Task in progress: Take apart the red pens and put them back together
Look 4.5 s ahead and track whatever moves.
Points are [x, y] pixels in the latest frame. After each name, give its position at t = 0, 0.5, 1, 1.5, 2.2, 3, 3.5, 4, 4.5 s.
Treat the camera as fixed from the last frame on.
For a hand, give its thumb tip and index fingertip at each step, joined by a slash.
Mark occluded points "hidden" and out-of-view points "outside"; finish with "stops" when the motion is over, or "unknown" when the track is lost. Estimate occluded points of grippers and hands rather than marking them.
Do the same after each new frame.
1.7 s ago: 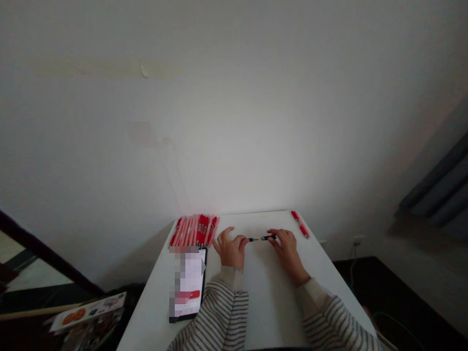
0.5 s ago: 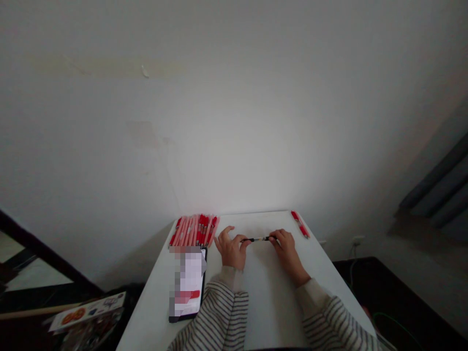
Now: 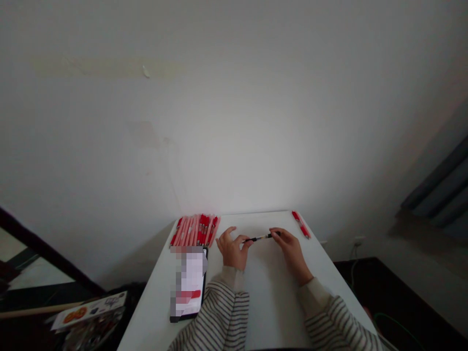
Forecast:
black retractable pen: [263, 237] [269, 235] [272, 237] [272, 237] [272, 237] [273, 238] [273, 237] [276, 233] [268, 241]
right hand: [273, 234]/[271, 233] [282, 222]/[277, 225] [287, 226]/[285, 232] [287, 227]/[284, 233] [289, 225]/[284, 232] [286, 226]/[284, 232] [286, 224]/[282, 228] [277, 230]/[278, 222] [265, 243]/[260, 238]

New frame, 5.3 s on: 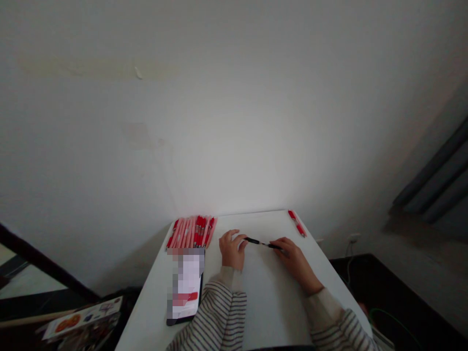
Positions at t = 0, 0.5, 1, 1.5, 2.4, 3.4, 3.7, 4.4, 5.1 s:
black retractable pen: [264, 244] [264, 242] [280, 232] [292, 221] [295, 219] [294, 224] stops
translucent pinkish-red pen: [212, 232] [212, 232] [212, 232] [212, 232] [212, 232] [212, 232] [212, 232] [212, 232] [219, 239]
left hand: [245, 240]/[247, 237] [246, 239]/[249, 234] [265, 224]/[264, 217] [282, 219]/[282, 216] [288, 220]/[289, 215] [268, 224]/[268, 220] [248, 230]/[248, 226] [205, 244]/[208, 243] [210, 245]/[211, 243]
right hand: [274, 249]/[269, 244] [276, 248]/[271, 243] [289, 240]/[285, 235] [299, 230]/[297, 227] [299, 227]/[301, 228] [286, 227]/[282, 225] [261, 228]/[256, 225] [218, 234]/[209, 228] [223, 234]/[219, 234]

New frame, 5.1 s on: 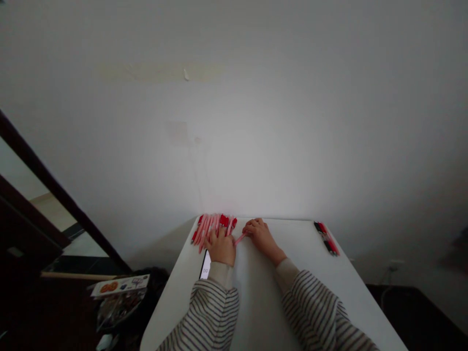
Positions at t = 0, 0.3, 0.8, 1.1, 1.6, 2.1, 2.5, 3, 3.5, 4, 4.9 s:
translucent pinkish-red pen: [241, 238] [257, 237] [276, 243] stops
left hand: [234, 242]/[235, 241] [248, 238]/[251, 240] [269, 244]/[270, 240] [269, 242]/[269, 241] [270, 243]/[270, 244] [269, 242]/[269, 239] [271, 245]/[270, 244] [270, 241]/[270, 245] [271, 242]/[269, 244] stops
right hand: [247, 234]/[242, 233] [266, 236]/[262, 234] [289, 244]/[285, 241] stops

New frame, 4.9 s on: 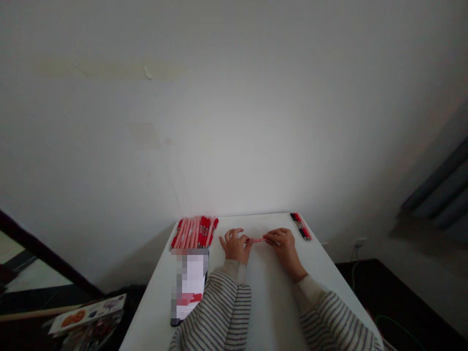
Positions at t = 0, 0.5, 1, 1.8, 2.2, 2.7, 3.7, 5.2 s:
translucent pinkish-red pen: [258, 240] [258, 240] [258, 240] [259, 239] [260, 237] [261, 234] [271, 235] [260, 244]
left hand: [251, 240]/[250, 242] [253, 242]/[252, 241] [253, 245]/[252, 241] [253, 243]/[252, 241] [251, 240]/[250, 241] [249, 239]/[248, 239] [235, 239]/[233, 238] [255, 248]/[255, 244]

